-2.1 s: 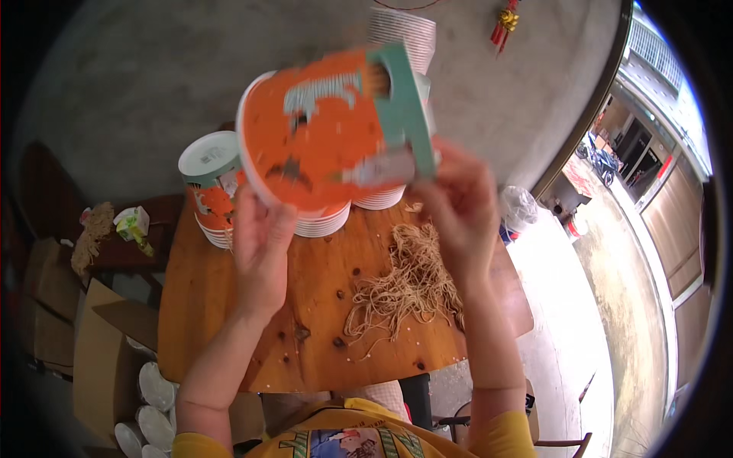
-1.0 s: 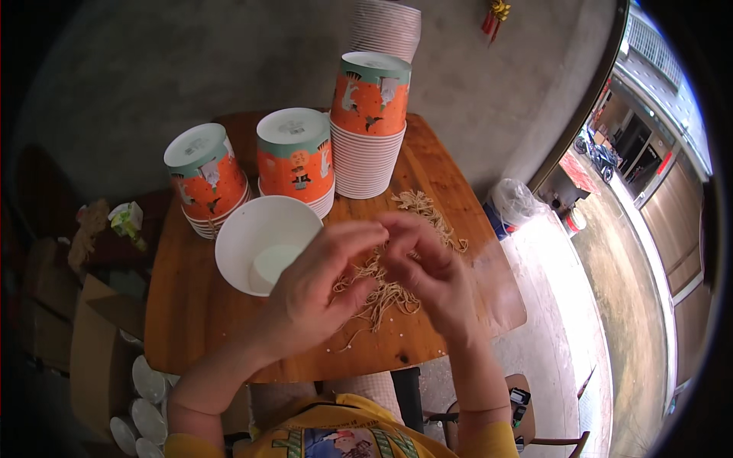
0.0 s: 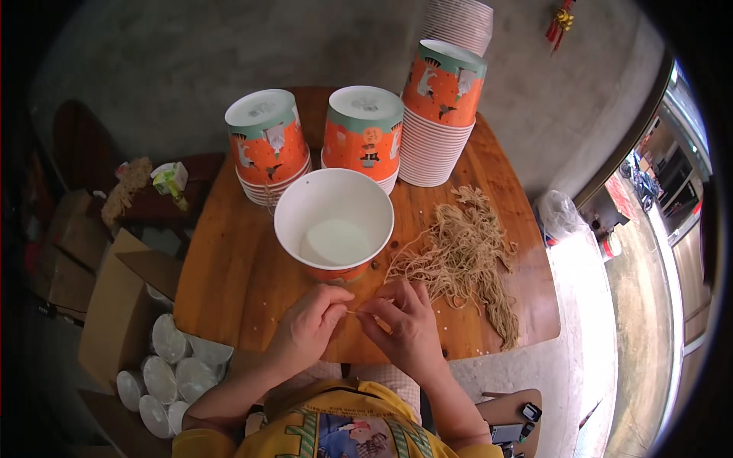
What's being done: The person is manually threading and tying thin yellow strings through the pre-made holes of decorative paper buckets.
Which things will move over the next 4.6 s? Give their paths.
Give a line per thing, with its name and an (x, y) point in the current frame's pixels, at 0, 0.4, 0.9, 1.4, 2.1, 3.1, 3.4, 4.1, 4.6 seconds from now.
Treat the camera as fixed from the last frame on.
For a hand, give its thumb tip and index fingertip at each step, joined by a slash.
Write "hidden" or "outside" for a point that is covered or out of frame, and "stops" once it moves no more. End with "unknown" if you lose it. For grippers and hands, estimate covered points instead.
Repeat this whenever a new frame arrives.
orange and green paper bucket: (334, 224) (334, 224) (335, 220) (336, 220) (329, 223) (332, 223) (335, 221) (321, 239) (324, 241)
thin yellow string: (354, 311) (359, 302) (367, 275) (365, 268) (363, 265) (374, 242) (369, 238) (384, 269) (387, 249)
left hand: (344, 310)/(346, 297) (356, 305)/(354, 293) (352, 272)/(360, 255) (354, 271)/(361, 255) (357, 251)/(350, 253) (366, 236)/(375, 211) (362, 231)/(366, 207) (377, 245)/(377, 246) (382, 255)/(380, 259)
right hand: (369, 313)/(370, 303) (359, 316)/(363, 306) (370, 279)/(376, 281) (367, 272)/(374, 271) (363, 268)/(372, 267) (378, 246)/(378, 241) (370, 247)/(370, 245) (404, 258)/(404, 245) (401, 222)/(389, 224)

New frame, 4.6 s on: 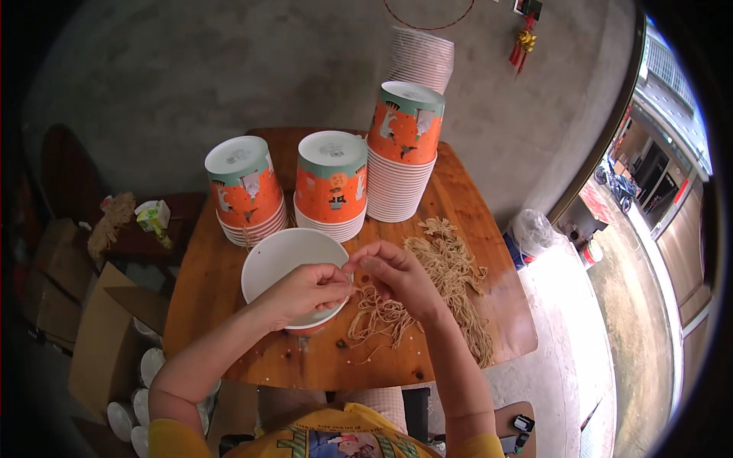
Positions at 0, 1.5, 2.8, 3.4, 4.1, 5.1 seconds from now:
thin yellow string: (354, 284) (353, 287) (348, 293) (345, 290) (341, 297) (349, 292)
left hand: (350, 290)/(349, 293) (340, 289)/(348, 281) (336, 292)/(338, 287) (337, 295)/(340, 283) (338, 289)/(334, 281) (341, 287)/(343, 273)
right hand: (365, 260)/(355, 262) (351, 307)/(347, 298) (351, 296)/(357, 295) (350, 292)/(355, 293) (345, 299)/(353, 298) (351, 298)/(355, 294)

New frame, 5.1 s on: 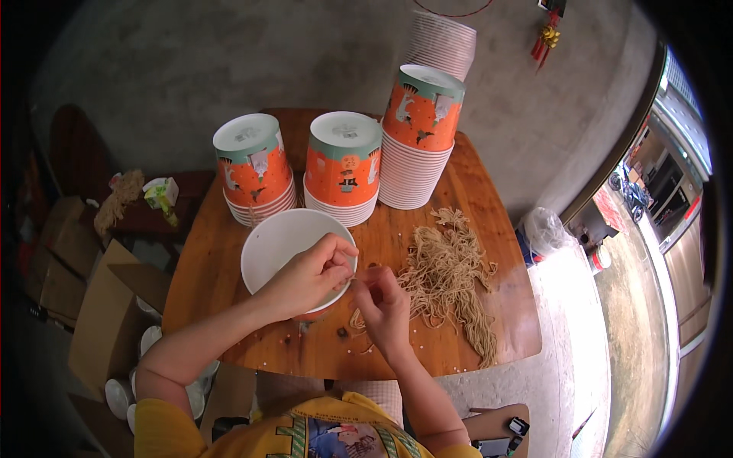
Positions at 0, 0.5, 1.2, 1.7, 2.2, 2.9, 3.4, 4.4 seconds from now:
orange and green paper bucket: (299, 262) (296, 262) (298, 262) (299, 262) (291, 260) (278, 250) (274, 244) (290, 243)
thin yellow string: (354, 279) (351, 278) (348, 287) (347, 290) (338, 298) (292, 313) (287, 314) (246, 258)
left hand: (346, 273)/(349, 259) (342, 280)/(350, 264) (335, 283)/(336, 279) (333, 279)/(333, 279) (331, 282)/(328, 276) (291, 315)/(295, 317) (282, 284)/(289, 289) (287, 277)/(276, 277)
right hand: (356, 285)/(360, 281) (358, 282)/(361, 283) (360, 288)/(357, 291) (358, 297)/(356, 301) (342, 309)/(342, 315) (293, 353)/(292, 349) (296, 352)/(299, 351) (442, 366)/(430, 358)

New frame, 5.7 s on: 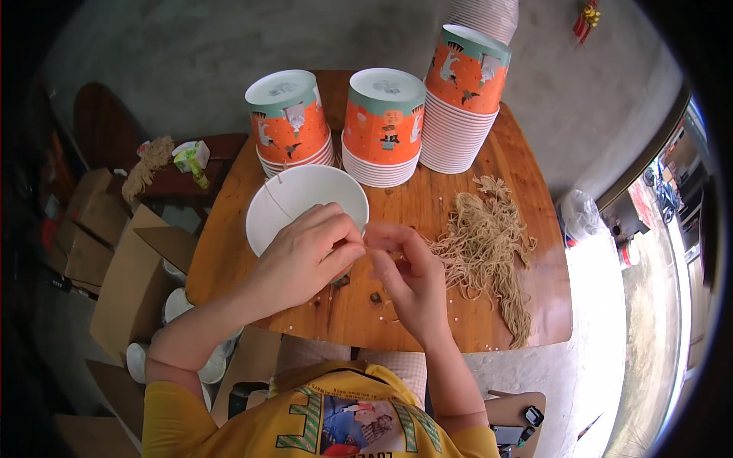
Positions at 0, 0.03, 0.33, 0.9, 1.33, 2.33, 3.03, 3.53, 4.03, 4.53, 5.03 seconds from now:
orange and green paper bucket: (307, 218) (308, 218) (308, 218) (309, 220) (309, 220) (305, 223) (306, 224) (310, 224) (316, 227) stops
thin yellow string: (283, 207) (284, 208) (284, 208) (338, 238) (339, 239) (343, 236) (327, 223) (316, 217) (337, 209) (346, 211) (338, 215)
left hand: (357, 253)/(344, 248) (359, 252)/(346, 246) (364, 250)/(354, 243) (330, 264)/(328, 253) (329, 273)/(335, 256) (330, 243)/(326, 242) (346, 248)/(351, 230) (351, 246)/(356, 242) (365, 253)/(365, 255) (368, 251)/(367, 254) (366, 245)/(366, 251)
right hand: (378, 255)/(379, 234) (377, 255)/(376, 234) (386, 243)/(377, 226) (354, 278)/(363, 275) (344, 274)/(356, 273) (352, 264)/(361, 258) (355, 241)/(353, 240) (361, 256)/(361, 248) (374, 230)/(371, 223) (382, 254)/(385, 244) (366, 265)/(368, 261)

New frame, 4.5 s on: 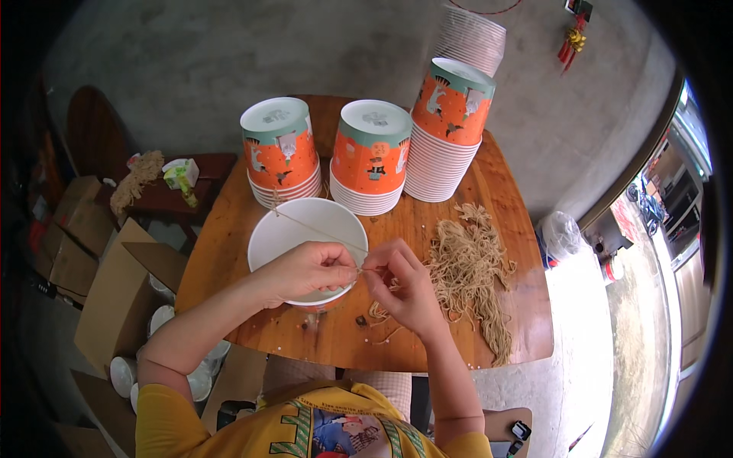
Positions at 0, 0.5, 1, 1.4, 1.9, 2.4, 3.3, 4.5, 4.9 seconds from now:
thin yellow string: (334, 238) (326, 241) (313, 237) (313, 237) (308, 238) (314, 244) (308, 239) (311, 239) (315, 241)
left hand: (355, 276)/(353, 279) (353, 270)/(353, 276) (347, 271)/(355, 268) (348, 282)/(356, 267) (344, 282)/(355, 267) (344, 280)/(340, 274) (350, 282)/(357, 251) (340, 278)/(344, 273) (341, 281)/(342, 276)
right hand: (368, 279)/(370, 270) (353, 289)/(355, 285) (359, 290)/(354, 279) (363, 285)/(367, 276) (357, 284)/(367, 280) (355, 291)/(362, 284) (360, 287)/(369, 279) (362, 295)/(372, 288) (360, 304)/(366, 295)

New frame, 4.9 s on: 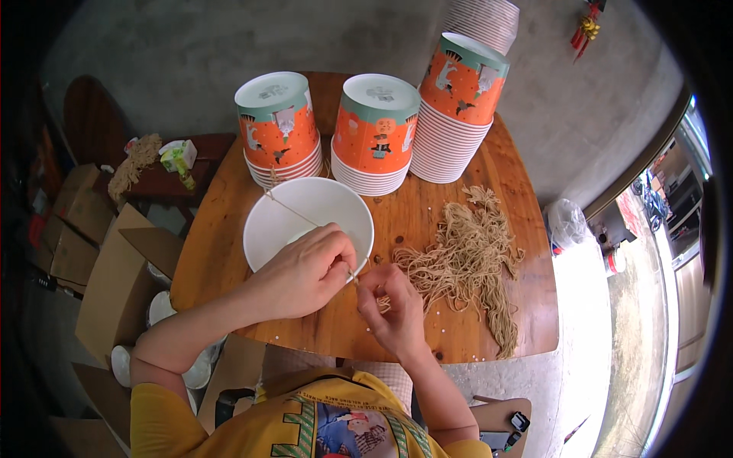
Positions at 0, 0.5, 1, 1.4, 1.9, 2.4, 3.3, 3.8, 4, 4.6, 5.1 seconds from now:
orange and green paper bucket: (308, 234) (306, 233) (295, 229) (307, 219) (309, 222) (324, 222) (290, 193) (271, 70) (272, 70) (278, 96) (279, 115)
thin yellow string: (314, 224) (312, 225) (329, 240) (320, 246) (319, 247) (330, 251) (329, 152) (330, 108) (308, 124) (303, 147) (296, 168)
left hand: (342, 268)/(343, 263) (340, 271)/(342, 264) (313, 277)/(316, 264) (281, 284)/(277, 275) (303, 278)/(312, 280) (297, 263)/(301, 270) (258, 234)/(238, 155) (251, 111)/(214, 51) (262, 99)/(224, 53) (265, 119)/(240, 77) (264, 141)/(241, 98)
right hand: (363, 292)/(369, 283) (349, 303)/(354, 295) (352, 302)/(352, 294) (326, 311)/(323, 300) (319, 312)/(318, 303) (321, 320)/(318, 317) (363, 121)/(366, 140) (345, 64)/(340, 66) (312, 87)/(325, 79) (297, 118)/(322, 104) (301, 146)/(324, 124)

